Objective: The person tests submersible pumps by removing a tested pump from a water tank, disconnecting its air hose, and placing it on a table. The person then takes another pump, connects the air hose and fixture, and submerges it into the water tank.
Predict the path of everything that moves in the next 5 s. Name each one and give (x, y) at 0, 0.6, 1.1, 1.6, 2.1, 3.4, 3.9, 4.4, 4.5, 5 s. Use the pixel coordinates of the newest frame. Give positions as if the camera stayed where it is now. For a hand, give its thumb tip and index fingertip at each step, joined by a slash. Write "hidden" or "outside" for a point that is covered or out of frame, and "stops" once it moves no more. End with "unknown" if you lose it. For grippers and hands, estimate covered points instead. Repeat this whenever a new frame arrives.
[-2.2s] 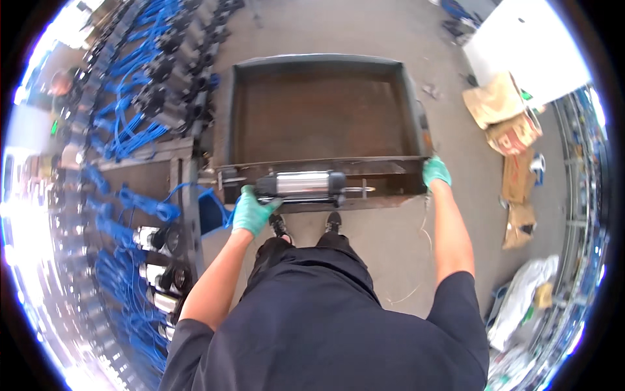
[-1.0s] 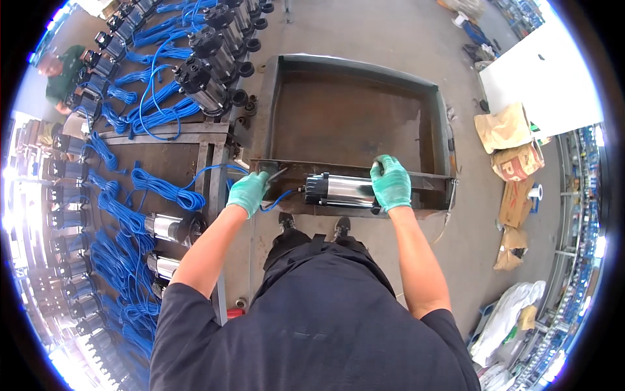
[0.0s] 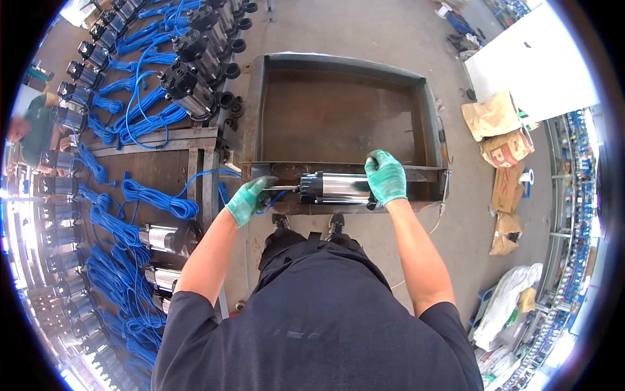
metal T-handle fixture rod: (276, 189) (275, 188) (273, 188) (269, 186) (272, 187) (270, 185) (268, 185) (265, 183) stops
left hand: (266, 180)/(274, 181) (271, 192)/(272, 175) (269, 192)/(271, 178) (262, 188)/(261, 178) (264, 182)/(265, 184) (265, 192)/(260, 183) (263, 189)/(262, 183) (261, 189)/(263, 184) (256, 185)/(260, 178) (253, 169)/(258, 182)
right hand: (371, 158)/(372, 156) (371, 158)/(372, 157) (366, 159)/(369, 157) (364, 159)/(366, 159) (363, 160)/(364, 159) (362, 160)/(364, 159) (361, 159)/(363, 159) (360, 159)/(362, 159) (358, 159)/(361, 159) (353, 160)/(354, 159)

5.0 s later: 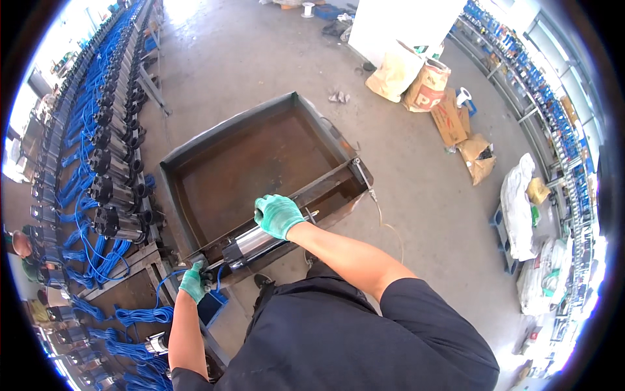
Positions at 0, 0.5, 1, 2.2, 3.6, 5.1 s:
air hose with metal chuck: (364, 176) (364, 176) (344, 179) (207, 296) (197, 289) (342, 191)
left hand: (199, 260)/(209, 268) (186, 270)/(191, 271) (211, 282)/(212, 277) (193, 264)/(201, 271) (178, 268)/(186, 270) (216, 293)/(210, 292)
right hand: (257, 212)/(261, 210) (308, 188)/(311, 183) (337, 196)/(338, 197) (272, 214)/(274, 211) (266, 245)/(266, 234) (289, 224)/(285, 213)

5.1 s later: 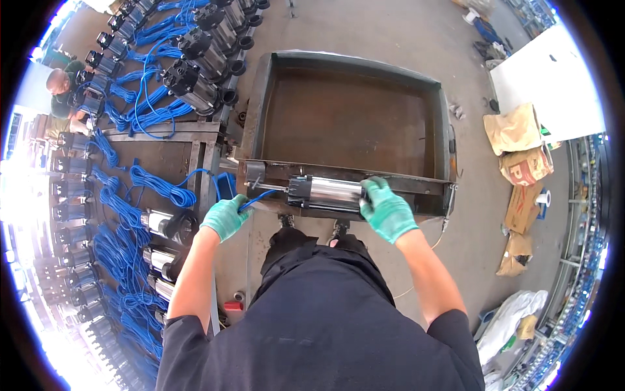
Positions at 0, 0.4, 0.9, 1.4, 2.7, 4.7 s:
steel and black submersible pump with blue cable: (332, 194) (359, 180) (364, 143) (340, 142) stops
metal T-handle fixture rod: (266, 187) (287, 162) (315, 136) (301, 138) (296, 134) (296, 134)
left hand: (250, 208)/(244, 203) (219, 184)/(211, 186) (292, 149)/(283, 157) (286, 143)/(281, 151) (274, 141)/(267, 150) (272, 141)/(265, 150)
right hand: (370, 198)/(372, 185) (405, 173)/(402, 171) (388, 135)/(392, 131) (364, 140)/(366, 129) (430, 159)/(433, 167) (430, 160)/(432, 167)

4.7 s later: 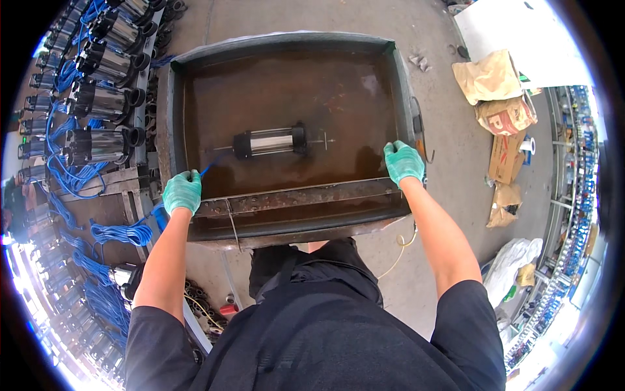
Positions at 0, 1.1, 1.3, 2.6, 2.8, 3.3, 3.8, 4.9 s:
steel and black submersible pump with blue cable: (270, 142) (270, 142) (270, 142) (270, 142) (270, 142) (289, 139) (278, 154) (281, 152)
metal T-handle fixture with brass tip: (323, 141) (323, 141) (323, 141) (323, 141) (323, 141) (320, 142) (306, 161) (307, 161)
left hand: (195, 169)/(193, 178) (194, 169)/(192, 178) (194, 169)/(192, 178) (200, 165)/(196, 157) (254, 145)/(247, 137) (293, 135)/(286, 132) (277, 155)/(262, 142) (270, 152)/(266, 146)

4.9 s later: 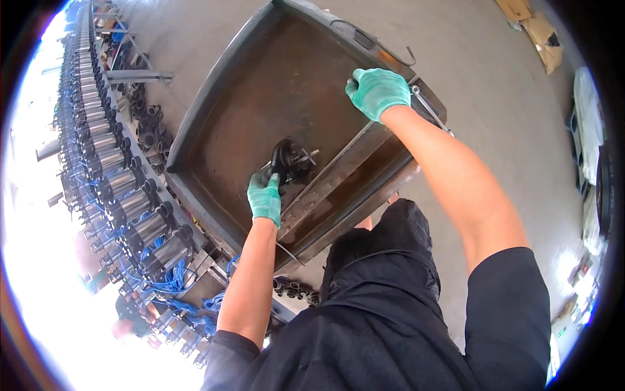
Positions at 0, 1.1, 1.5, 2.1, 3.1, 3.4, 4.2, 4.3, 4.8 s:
steel and black submersible pump with blue cable: (288, 164) (292, 164) (292, 164) (293, 163) (292, 163) (289, 163) (237, 276) (245, 283) (285, 264)
metal T-handle fixture with brass tip: (309, 156) (316, 160) (316, 161) (316, 160) (316, 160) (312, 159) (277, 224) (285, 234) (347, 198)
left hand: (276, 174)/(271, 170) (285, 173)/(279, 170) (283, 173)/(278, 169) (284, 173)/(278, 170) (284, 171)/(279, 169) (278, 170)/(272, 169) (229, 265)/(228, 283) (237, 271)/(236, 287) (326, 237)/(314, 245)
right hand: (353, 82)/(362, 83) (354, 81)/(362, 82) (354, 81)/(362, 82) (354, 81)/(362, 82) (355, 81)/(362, 82) (352, 80)/(360, 79) (280, 243)/(282, 217) (291, 253)/(291, 221) (343, 194)/(346, 194)

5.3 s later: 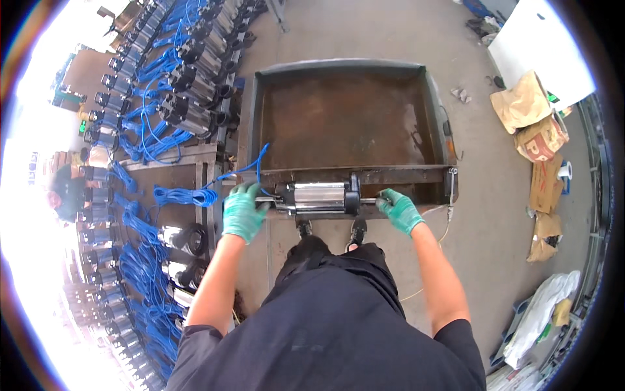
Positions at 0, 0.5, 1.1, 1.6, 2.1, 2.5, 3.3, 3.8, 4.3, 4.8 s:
metal T-handle fixture rod: (264, 199) (266, 199) (269, 198) (273, 197) (275, 197) (277, 197) (275, 194) (255, 193) (246, 196) (237, 183)
metal T-handle fixture with brass tip: (374, 201) (382, 203) (383, 199) (383, 202) (391, 199) (397, 195) (397, 194) (393, 197) (423, 218) (433, 206)
left hand: (268, 205)/(262, 186) (257, 205)/(258, 191) (259, 203)/(261, 192) (262, 189)/(268, 194) (266, 188)/(268, 196) (267, 195)/(268, 193) (265, 189)/(269, 192) (242, 188)/(249, 195) (232, 192)/(239, 196) (236, 183)/(240, 189)
right hand: (380, 199)/(382, 194) (384, 213)/(387, 203) (377, 201)/(386, 207) (388, 199)/(385, 193) (390, 209)/(383, 192) (392, 193)/(389, 189) (395, 203)/(391, 196) (395, 192)/(392, 187) (429, 217)/(430, 211) (441, 211)/(444, 205)

